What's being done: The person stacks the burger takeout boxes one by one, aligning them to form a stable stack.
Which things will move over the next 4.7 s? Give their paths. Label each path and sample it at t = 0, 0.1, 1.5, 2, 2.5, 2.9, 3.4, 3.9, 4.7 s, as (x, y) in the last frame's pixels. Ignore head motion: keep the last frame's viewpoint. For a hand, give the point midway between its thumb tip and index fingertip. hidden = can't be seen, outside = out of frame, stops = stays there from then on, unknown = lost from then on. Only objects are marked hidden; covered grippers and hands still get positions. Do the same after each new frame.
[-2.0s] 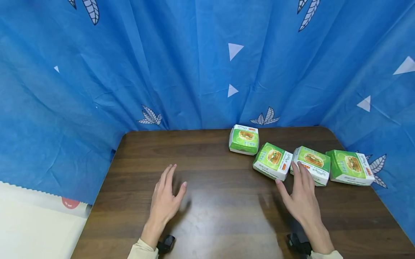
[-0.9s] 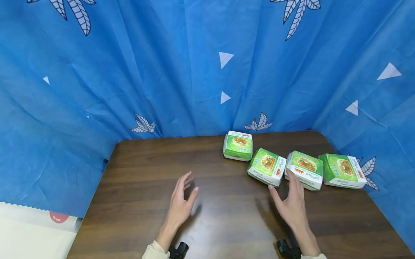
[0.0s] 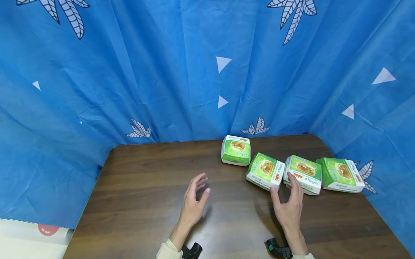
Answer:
left hand: (207, 183) (208, 183) (228, 182) (230, 182) (233, 181) (237, 179) (244, 177) (248, 180) (246, 185)
right hand: (282, 182) (282, 182) (279, 185) (278, 183) (278, 183) (278, 183) (277, 183) (277, 183) (276, 188)

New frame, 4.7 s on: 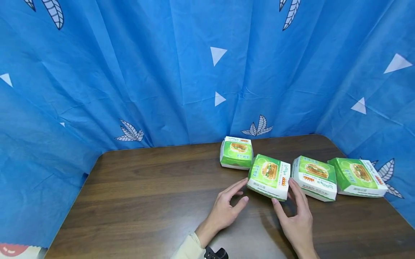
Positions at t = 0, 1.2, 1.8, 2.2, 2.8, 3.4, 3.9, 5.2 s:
green and white burger box: (268, 177) (258, 184) (257, 185) (258, 187) (250, 192) (241, 199) (237, 205) (227, 210)
left hand: (249, 190) (244, 190) (245, 192) (245, 191) (238, 199) (228, 204) (220, 204) (214, 208)
right hand: (283, 194) (275, 195) (273, 194) (271, 194) (264, 198) (255, 205) (249, 212) (241, 218)

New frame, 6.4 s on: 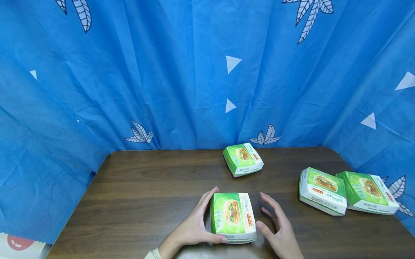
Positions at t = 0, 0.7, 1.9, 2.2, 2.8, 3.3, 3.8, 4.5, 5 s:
right hand: (260, 209) (261, 188) (257, 168) unknown

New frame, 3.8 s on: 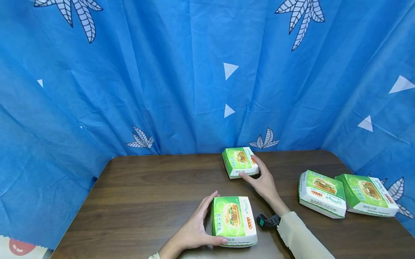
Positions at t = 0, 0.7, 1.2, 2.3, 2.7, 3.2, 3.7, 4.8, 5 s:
green and white burger box: (240, 162) (241, 161) (242, 161) (243, 160) (244, 159) (243, 159) (241, 163) (242, 178) (242, 181)
right hand: (247, 165) (250, 165) (251, 166) (253, 165) (254, 164) (255, 163) (255, 170) (256, 187) (256, 189)

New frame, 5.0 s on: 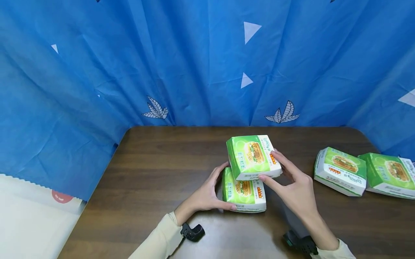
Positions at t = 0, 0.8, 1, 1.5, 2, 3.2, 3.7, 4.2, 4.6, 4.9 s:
green and white burger box: (254, 157) (249, 168) (249, 171) (248, 175) stops
right hand: (268, 166) (263, 177) (262, 181) (261, 186) (262, 187) (321, 162) (330, 163) (335, 164) (338, 165) (340, 167)

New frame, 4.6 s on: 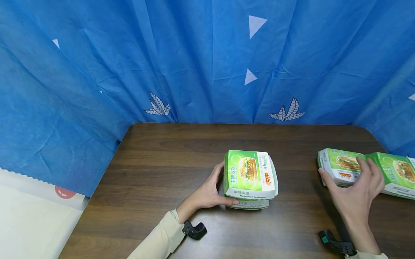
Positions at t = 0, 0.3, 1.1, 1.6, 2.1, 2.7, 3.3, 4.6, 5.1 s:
green and white burger box: (342, 168) (340, 168) (342, 168) (343, 169) (341, 168) (341, 168) (342, 168) (325, 158) (318, 156)
left hand: (234, 181) (234, 181) (234, 181) (234, 181) (233, 181) (229, 176) (229, 172) (232, 171) (232, 171)
right hand: (344, 165) (345, 166) (353, 169) (356, 170) (356, 169) (355, 170) (355, 169) (338, 161) (334, 158)

